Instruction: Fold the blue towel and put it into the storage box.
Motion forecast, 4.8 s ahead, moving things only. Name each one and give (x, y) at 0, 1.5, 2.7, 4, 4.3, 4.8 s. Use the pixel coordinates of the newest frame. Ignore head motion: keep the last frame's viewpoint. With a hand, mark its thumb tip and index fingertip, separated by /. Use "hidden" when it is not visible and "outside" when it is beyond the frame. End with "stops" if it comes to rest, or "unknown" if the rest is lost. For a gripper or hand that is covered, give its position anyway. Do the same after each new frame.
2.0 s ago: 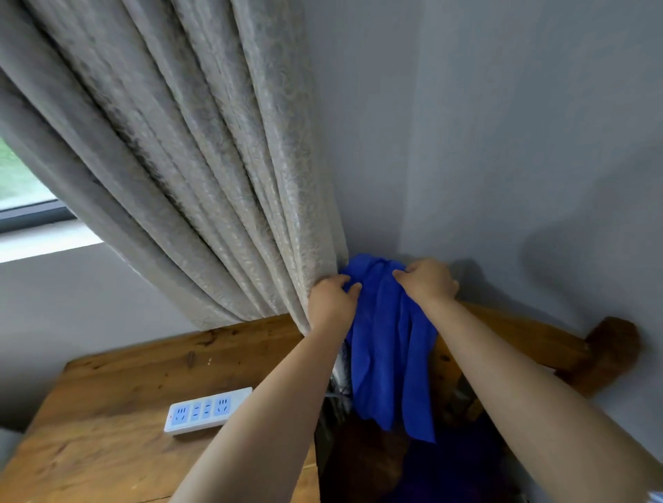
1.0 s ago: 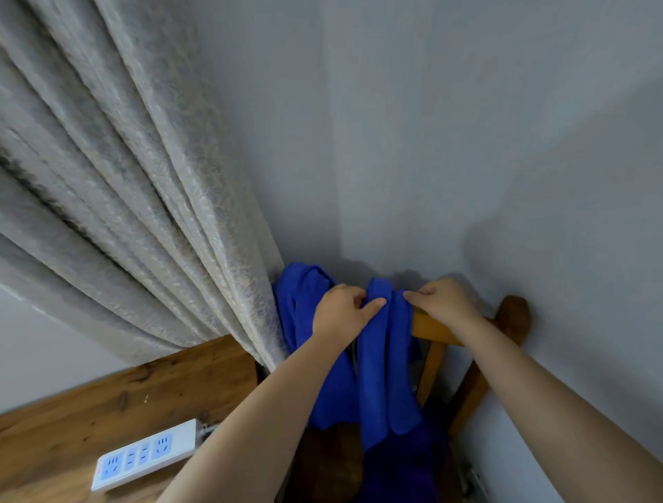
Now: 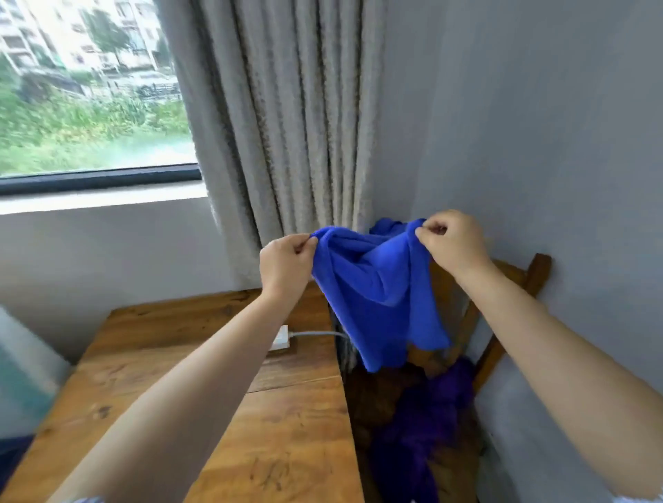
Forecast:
blue towel: (379, 288) (109, 412) (72, 362) outside outside outside
left hand: (308, 236)/(315, 250) outside outside outside outside (69, 454)/(73, 457)
right hand: (418, 228)/(418, 237) (167, 422)/(154, 425) (143, 294)/(145, 290) outside outside (197, 454)/(200, 452)

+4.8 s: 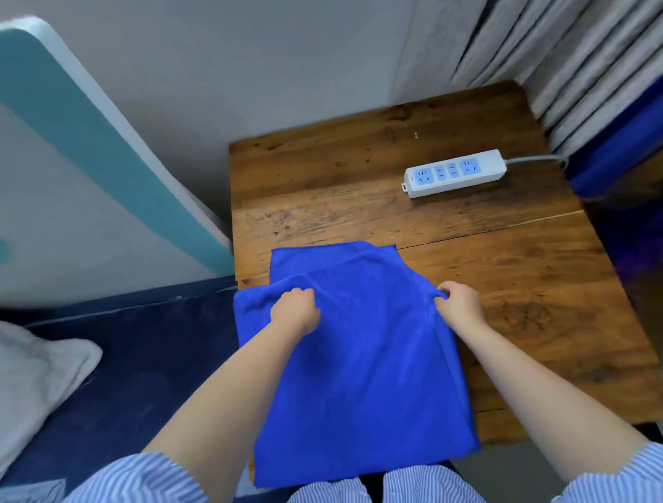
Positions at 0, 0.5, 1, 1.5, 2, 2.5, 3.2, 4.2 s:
blue towel: (358, 363) (364, 340) (357, 332) (357, 338) (375, 323) (377, 330) (375, 326) (354, 305)
left hand: (308, 303)/(306, 304) (332, 269)/(324, 251) (268, 289)/(267, 288) (261, 295)/(253, 296) (284, 245)/(292, 237) (283, 250)/(277, 250) (260, 254)/(259, 259) outside/(25, 327)
right hand: (445, 299)/(438, 296) (446, 302)/(442, 298) (367, 301)/(367, 284) (361, 248)/(367, 251) (426, 231)/(419, 235) (418, 238)/(415, 241) (430, 214)/(429, 220) outside

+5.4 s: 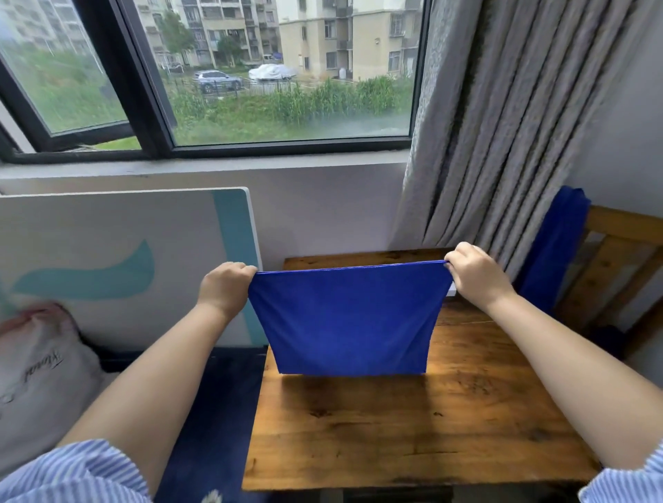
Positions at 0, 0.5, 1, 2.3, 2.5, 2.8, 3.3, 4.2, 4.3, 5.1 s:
blue towel: (352, 318) (345, 301) (337, 283) (343, 394) (343, 394) (343, 394) (343, 394) (341, 344) (342, 351) (341, 371)
left hand: (235, 275)/(246, 272) (250, 239)/(260, 238) (255, 287)/(255, 289) (296, 366)/(300, 365) (313, 342)/(315, 346) (324, 336)/(317, 323) (299, 329)/(299, 317) (282, 307)/(282, 308) (274, 331)/(276, 328) (263, 394)/(270, 393)
right hand: (455, 265)/(458, 268) (438, 228)/(433, 229) (423, 286)/(420, 281) (365, 358)/(360, 347) (350, 337)/(345, 322) (355, 338)/(354, 323) (387, 324)/(387, 313) (405, 303)/(402, 302) (409, 326)/(405, 324) (416, 409)/(412, 407)

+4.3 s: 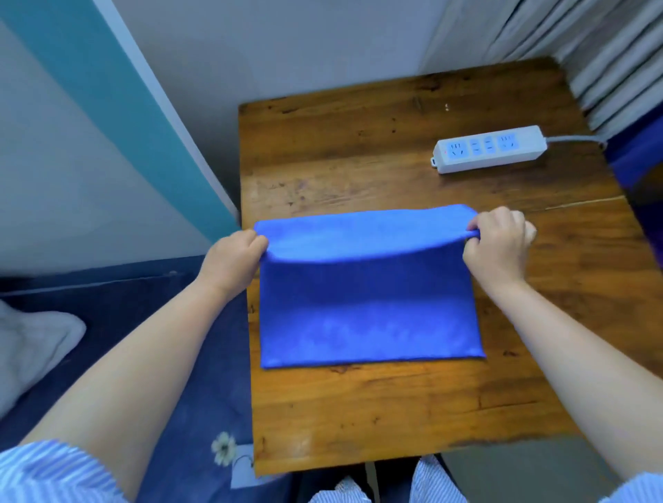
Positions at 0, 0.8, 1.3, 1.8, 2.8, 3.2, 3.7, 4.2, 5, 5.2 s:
blue towel: (369, 282) (367, 304) (367, 305) (367, 305) (387, 305) (400, 310) (416, 299) (373, 312) (348, 316) (340, 321)
left hand: (249, 259)/(251, 254) (254, 351)/(264, 343) (309, 308)/(313, 282) (341, 278)/(337, 249) (425, 259)/(421, 244) (459, 257)/(467, 241) (446, 202)/(462, 204) (306, 263)/(332, 263) (259, 296)/(269, 293) (274, 326)/(286, 322)
right hand: (487, 238)/(475, 231) (490, 363)/(482, 359) (417, 322)/(406, 303) (372, 279)/(364, 249) (462, 349)/(477, 346) (464, 346)/(469, 345) (515, 312)/(516, 290) (406, 363)/(399, 358) (340, 399)/(333, 396) (385, 365)/(375, 362)

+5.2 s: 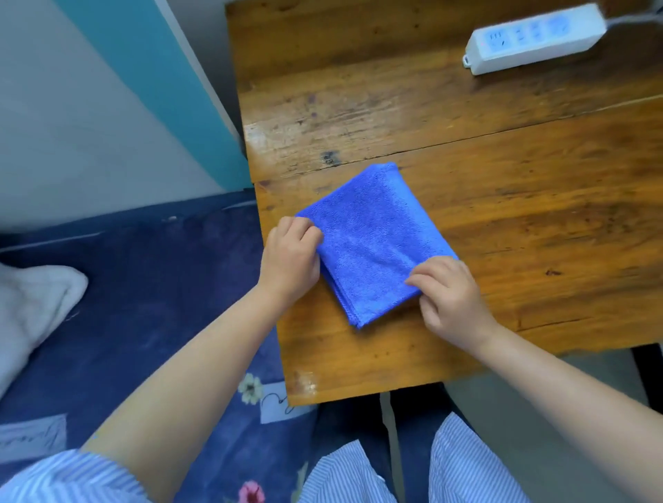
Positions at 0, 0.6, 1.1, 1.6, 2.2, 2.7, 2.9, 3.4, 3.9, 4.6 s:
blue towel: (375, 242) (376, 238) (376, 239) (377, 239) (377, 239) (376, 239) (384, 240) (387, 335) outside outside
left hand: (298, 256)/(311, 251) (371, 272)/(345, 259) (370, 270)/(344, 259) (364, 268)/(335, 240) (398, 318)/(394, 303) (395, 315)/(391, 303) (382, 315)/(386, 312) (386, 423)/(396, 424) outside outside
right hand: (428, 285)/(413, 285) (383, 169)/(371, 172) (382, 164)/(375, 156) (388, 227)/(375, 192) (445, 276)/(438, 277) (445, 265)/(445, 276) (451, 270)/(433, 268) (483, 405)/(447, 357) outside outside

